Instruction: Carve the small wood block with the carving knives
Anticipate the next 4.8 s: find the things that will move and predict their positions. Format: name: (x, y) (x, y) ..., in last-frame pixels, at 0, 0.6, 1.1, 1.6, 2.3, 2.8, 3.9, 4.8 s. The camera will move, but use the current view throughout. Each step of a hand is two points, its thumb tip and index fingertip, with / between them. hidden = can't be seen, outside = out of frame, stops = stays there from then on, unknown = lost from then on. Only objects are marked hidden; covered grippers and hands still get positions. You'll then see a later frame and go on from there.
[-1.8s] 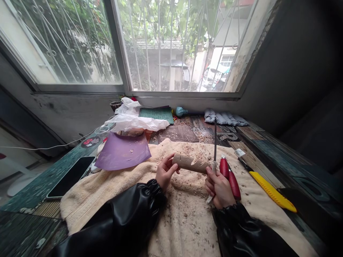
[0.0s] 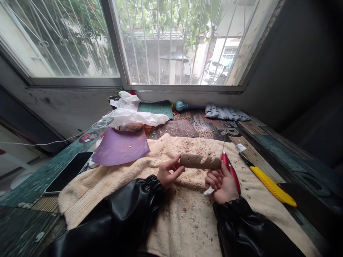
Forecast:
notched wood block: (200, 161) (202, 161) (201, 161) (196, 162) (193, 158) (196, 157) (195, 157) (195, 170)
thin saw blade with white wrapped handle: (222, 153) (225, 154) (225, 155) (227, 149) (225, 146) (234, 145) (229, 148) (220, 147)
left hand: (183, 169)/(182, 153) (183, 168)/(184, 156) (182, 167)/(182, 154) (176, 162)/(176, 150) (175, 159)/(173, 147) (181, 167)/(177, 147) (181, 167)/(176, 147) (179, 163)/(174, 171)
right hand: (221, 161)/(222, 174) (223, 160)/(224, 175) (222, 159)/(222, 172) (216, 161)/(212, 160) (210, 163)/(211, 162) (214, 163)/(215, 162) (212, 162)/(214, 162) (216, 160)/(217, 175)

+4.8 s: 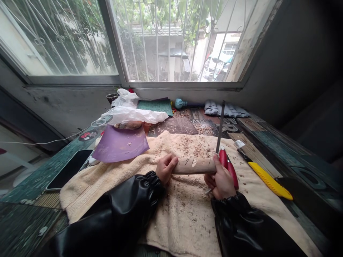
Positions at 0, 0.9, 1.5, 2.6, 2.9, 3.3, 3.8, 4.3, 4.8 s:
notched wood block: (194, 165) (193, 164) (191, 158) (182, 158) stops
thin saw blade with white wrapped handle: (219, 143) (218, 147) (215, 144) (185, 155) stops
left hand: (177, 159)/(173, 167) (160, 139)/(164, 139) (183, 160)/(183, 158) (179, 160)/(180, 159) (179, 160)/(180, 159) (179, 161)/(181, 159) (180, 163)/(180, 160) stops
right hand: (214, 156)/(215, 170) (210, 157)/(213, 165) (208, 156)/(208, 164) (196, 171)/(191, 172) (196, 172)/(192, 173) (198, 177)/(192, 173) (196, 181)/(190, 177) (199, 182)/(192, 171) (199, 182)/(192, 171)

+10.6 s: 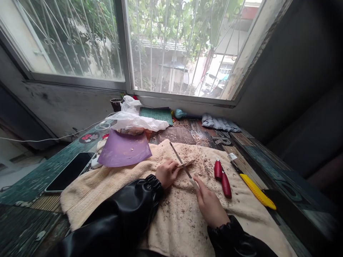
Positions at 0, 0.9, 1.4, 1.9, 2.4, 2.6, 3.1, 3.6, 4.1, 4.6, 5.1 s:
thin saw blade with white wrapped handle: (185, 168) (183, 165) (186, 172) (185, 166) (181, 162) (184, 167) (183, 164) (185, 168) (188, 174) (186, 172) (185, 166)
right hand: (198, 188)/(192, 178) (195, 183)/(191, 180) (200, 197)/(195, 190) (196, 188)/(191, 183) (192, 184)/(189, 178) (195, 192)/(191, 182) (193, 184)/(190, 179) (197, 190)/(193, 183) (200, 198)/(194, 193) (198, 197)/(193, 193) (194, 190)/(190, 189)

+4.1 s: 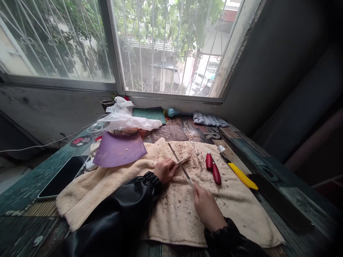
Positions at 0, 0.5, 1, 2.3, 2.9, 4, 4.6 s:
thin saw blade with white wrapped handle: (182, 168) (181, 166) (179, 160) (181, 167) (182, 168) (180, 164) (183, 166)
right hand: (194, 188)/(189, 184) (192, 187)/(188, 185) (188, 181)/(185, 181) (193, 186)/(188, 189) (194, 187)/(190, 191) (190, 184)/(187, 186) (192, 185)/(189, 188)

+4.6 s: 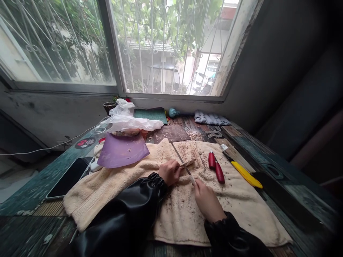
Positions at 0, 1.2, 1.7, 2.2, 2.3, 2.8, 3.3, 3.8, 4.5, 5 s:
thin saw blade with white wrapped handle: (185, 166) (180, 160) (180, 160) (182, 162) (182, 160) (183, 163) (182, 161) stops
left hand: (181, 168)/(179, 169) (178, 163)/(176, 165) (179, 166)/(177, 167) (181, 168)/(180, 169) (181, 167)/(179, 169) (181, 168)/(179, 169) (181, 167)/(185, 163) (181, 167)/(185, 163) (181, 167)/(185, 161) (181, 168)/(184, 165)
right hand: (195, 184)/(192, 187) (191, 179)/(189, 182) (188, 174)/(186, 176) (190, 175)/(187, 179) (189, 173)/(186, 177) (193, 180)/(190, 182) (190, 177)/(188, 177) stops

